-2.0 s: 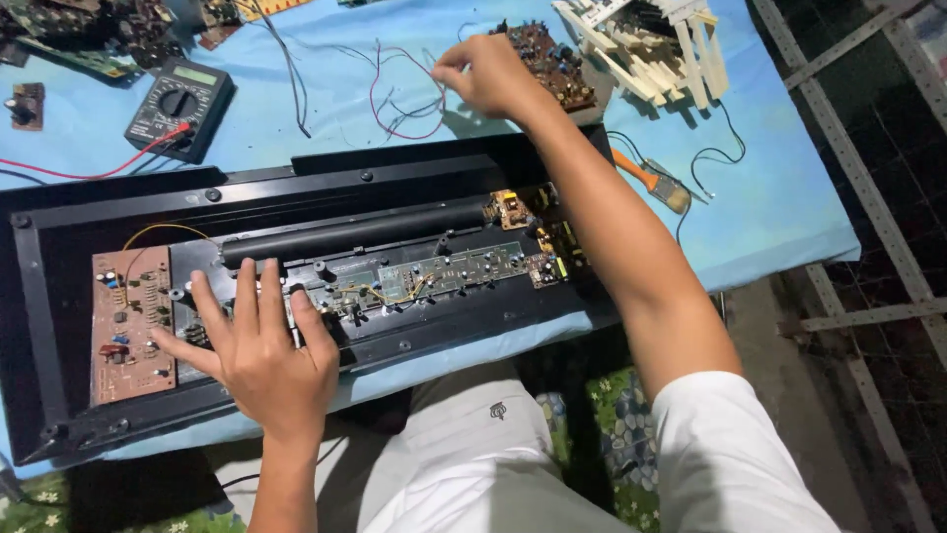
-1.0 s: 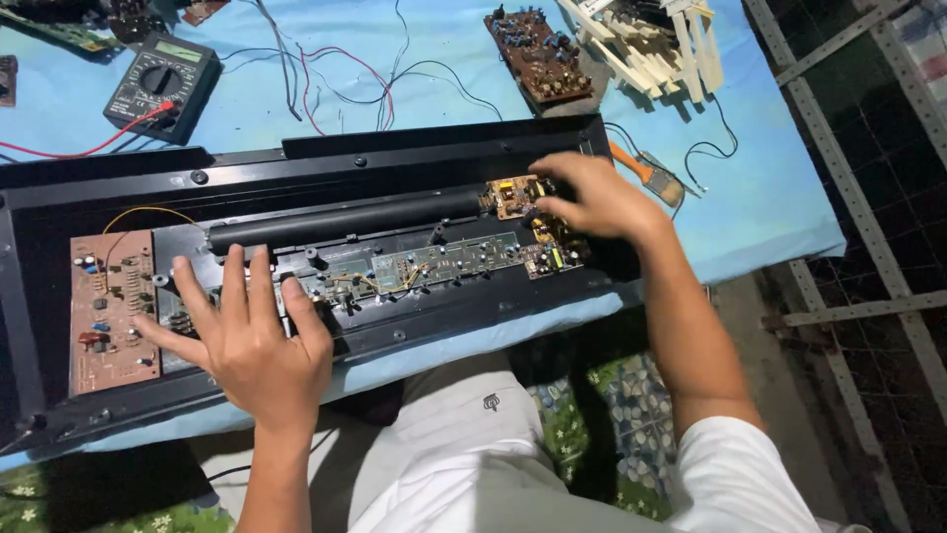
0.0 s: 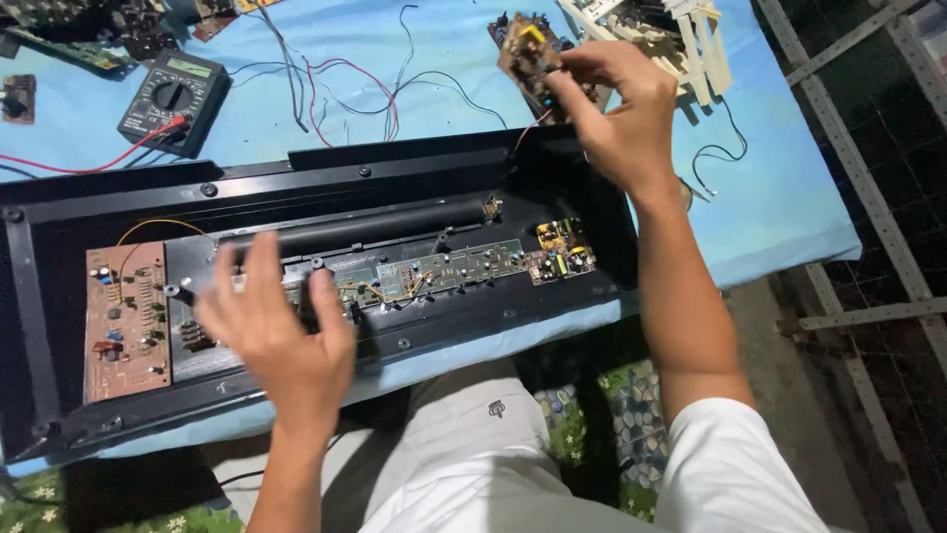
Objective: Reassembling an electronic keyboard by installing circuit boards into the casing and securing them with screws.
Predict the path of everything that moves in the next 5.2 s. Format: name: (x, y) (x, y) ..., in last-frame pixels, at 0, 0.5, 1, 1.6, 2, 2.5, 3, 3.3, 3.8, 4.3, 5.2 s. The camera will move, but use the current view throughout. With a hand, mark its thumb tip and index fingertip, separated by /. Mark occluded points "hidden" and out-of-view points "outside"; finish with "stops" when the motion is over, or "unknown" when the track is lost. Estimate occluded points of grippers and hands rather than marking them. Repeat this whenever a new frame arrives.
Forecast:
small brown circuit board with yellow parts: (531, 59) (496, 77) (593, 74) (559, 81) (559, 81) (559, 81) (559, 81) (559, 81) (559, 81) (559, 81) hidden
small circuit board with yellow transformers: (559, 234) (559, 234) (559, 234) (559, 234) (580, 225) (561, 55) (547, 78) stops
long green circuit board with brown end: (485, 268) (485, 268) (485, 268) (485, 268) (485, 268) (485, 268) (485, 268) (481, 256) (450, 255) (466, 181) outside
short yellow wire: (392, 298) (392, 298) (392, 298) (392, 298) (392, 298) (392, 298) (392, 298) (392, 298) (390, 292) (417, 235) hidden
left hand: (339, 265)/(290, 226) (487, 162)/(482, 206) (361, 38)/outside (293, 119)/(258, 132) (293, 140)/(271, 169) (294, 139)/(271, 165) (295, 140)/(267, 164) (294, 139)/(266, 163) (299, 138)/(272, 168) (355, 132)/(310, 128) (322, 68)/(302, 85)
right hand: (548, 76)/(557, 59) (526, 98)/(541, 75) (604, 81)/(607, 80) (563, 250)/(557, 199) (578, 225)/(577, 210) (576, 56)/(576, 50) (559, 295)/(549, 240) (556, 282)/(549, 241) (492, 297)/(486, 241) (517, 223)/(524, 182) (566, 48)/outside

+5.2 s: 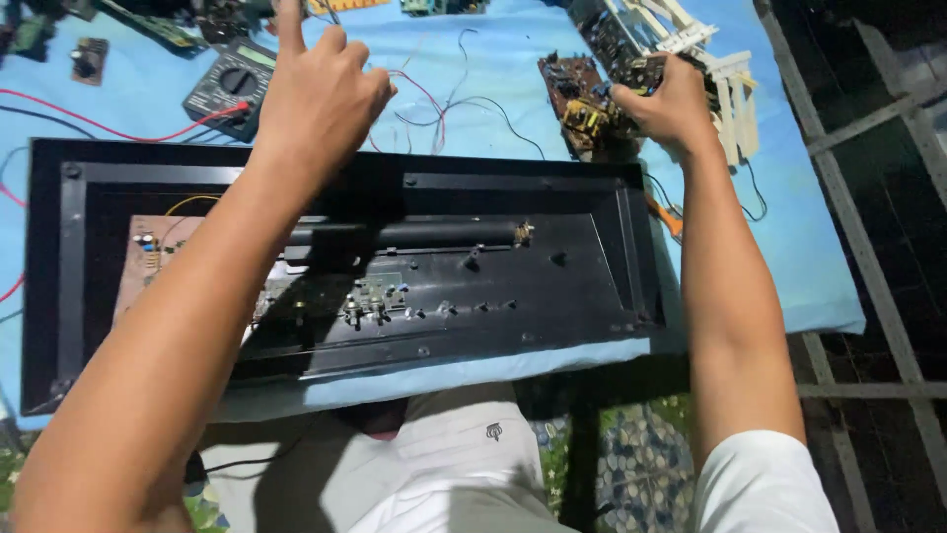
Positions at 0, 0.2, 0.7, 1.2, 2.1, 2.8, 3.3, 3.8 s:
long green circuit board with brown end: (618, 41) (598, 83) (584, 106) (584, 106) (584, 106) hidden hidden hidden
green circuit board with knobs: (318, 299) (318, 299) (318, 299) (334, 281) (632, 81) (577, 85) stops
large reddish-brown circuit board: (148, 264) (148, 264) (148, 264) (148, 264) (92, 278) (360, 249) (565, 127) (627, 125)
left hand: (388, 79)/(365, 91) (391, 70)/(350, 68) (72, 275)/(92, 284) (216, 341)/(109, 315) (163, 309)/(59, 309) (371, 326)/(324, 275) (407, 304)/(336, 250) (166, 354)/(168, 363)
right hand: (613, 94)/(658, 49) (598, 103)/(635, 71) (396, 320)/(374, 265) (394, 305)/(364, 263) (637, 122)/(664, 108) (411, 224)/(401, 189) (619, 88)/(618, 113) (494, 85)/(509, 35)

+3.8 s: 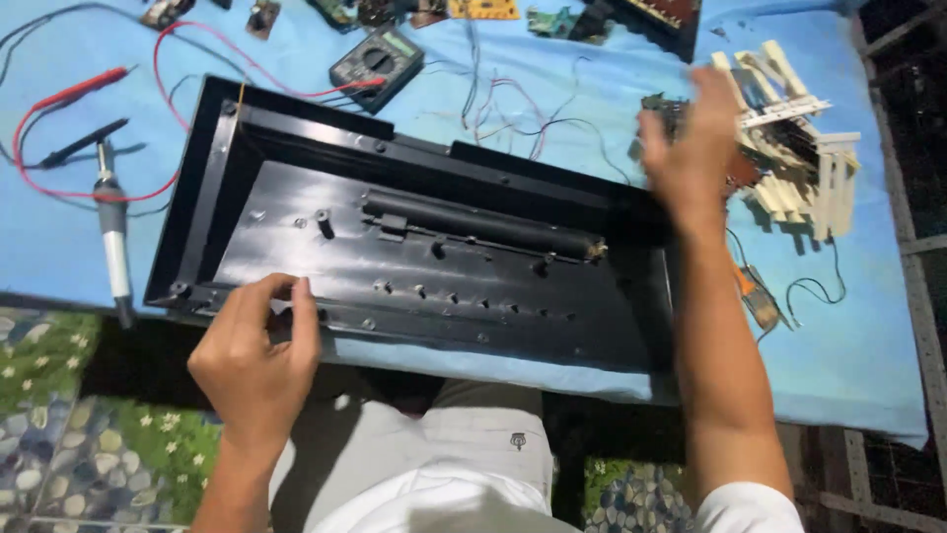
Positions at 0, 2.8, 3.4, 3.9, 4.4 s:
clear-handled screwdriver: hidden (764, 263) (769, 281) (763, 261) (825, 251)
left hand: (285, 278)/(284, 286) (189, 218)/(165, 233) unknown
right hand: (615, 110)/(644, 67) (764, 267)/(764, 271) (763, 286)/(772, 279) (771, 267)/(768, 278) (825, 241)/(841, 233)

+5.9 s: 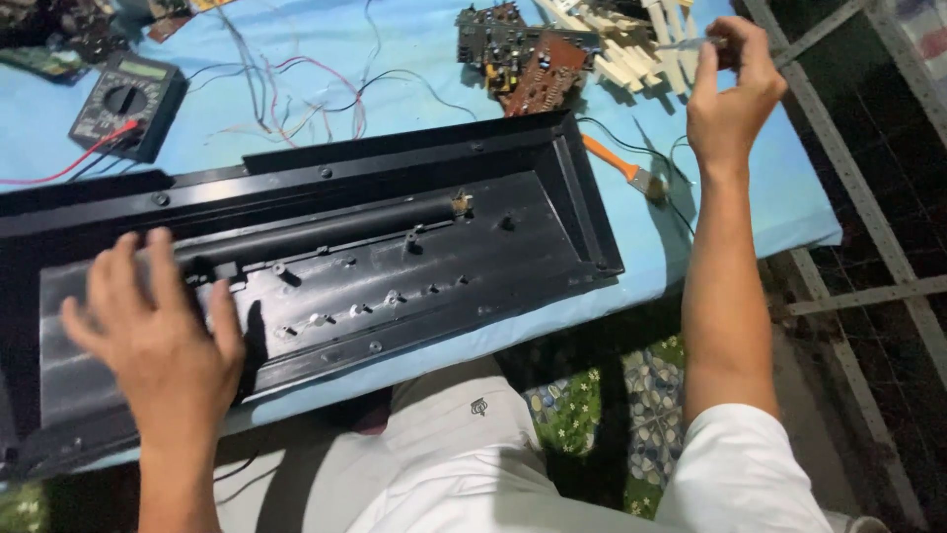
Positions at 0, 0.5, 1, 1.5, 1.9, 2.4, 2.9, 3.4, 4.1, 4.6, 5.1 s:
clear-handled screwdriver: (695, 44) (472, 195) (438, 200) (432, 197) (439, 197) (425, 194) (409, 196) stops
left hand: (228, 280)/(177, 232) (348, 281)/(318, 223) (342, 281)/(320, 225) (339, 280)/(315, 223) (338, 279)/(315, 223) (337, 277)/(315, 221) (335, 277)/(314, 220) (333, 274)/(314, 217) stops
right hand: (711, 42)/(715, 22) (481, 178)/(480, 148) (443, 193)/(444, 158) (435, 196)/(446, 157) (438, 193)/(452, 155) (424, 191)/(434, 155) (408, 185)/(406, 163) (413, 184)/(419, 172) stops

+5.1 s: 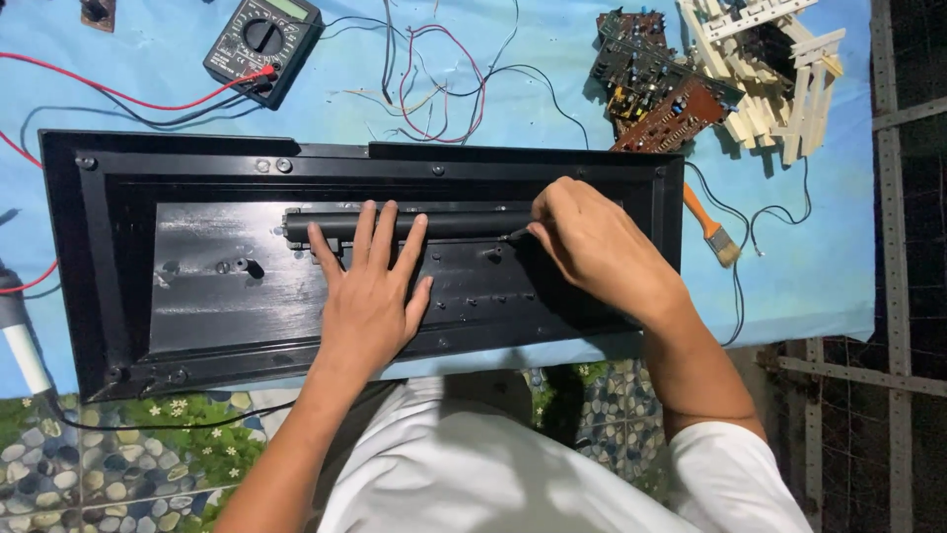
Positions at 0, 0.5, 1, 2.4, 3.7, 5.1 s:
clear-handled screwdriver: (524, 232) (521, 237) (521, 241) (529, 237) (529, 236) (565, 230)
right hand: (535, 226)/(540, 216) (536, 234)/(543, 225) (533, 235)/(542, 221) (534, 233)/(542, 213) (533, 234)/(539, 210) (555, 235)/(563, 211)

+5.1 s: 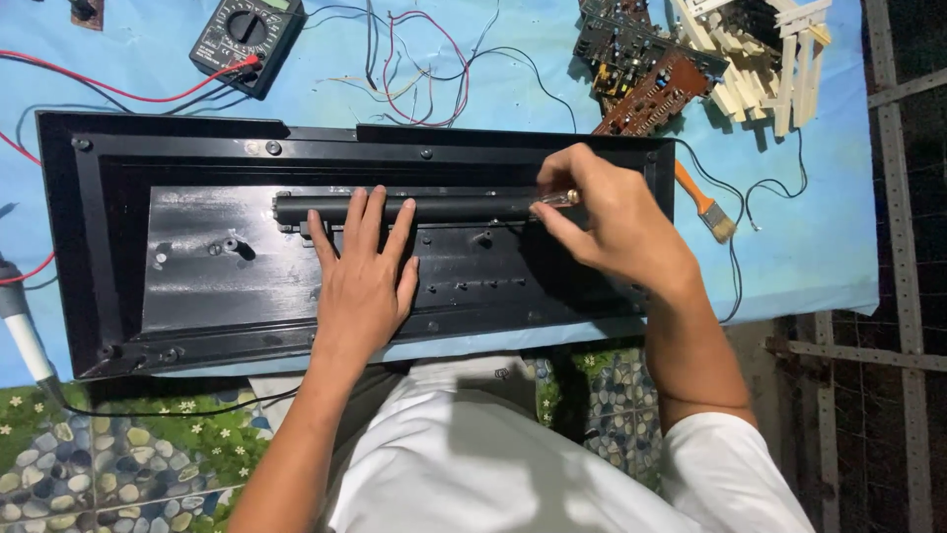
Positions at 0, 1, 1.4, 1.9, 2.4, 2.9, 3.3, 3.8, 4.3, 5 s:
clear-handled screwdriver: (550, 201) (586, 212) (587, 208) (587, 212) (582, 220) (576, 200) (596, 216) (556, 141) (522, 76) (551, 144)
right hand: (541, 207)/(547, 182) (509, 216)/(510, 224) (507, 216)/(509, 221) (509, 214)/(508, 215) (501, 223)/(497, 224) (492, 215)/(493, 224) (526, 203)/(523, 203) (601, 104)/(597, 104) (505, 93)/(504, 97) (549, 133)/(540, 134)

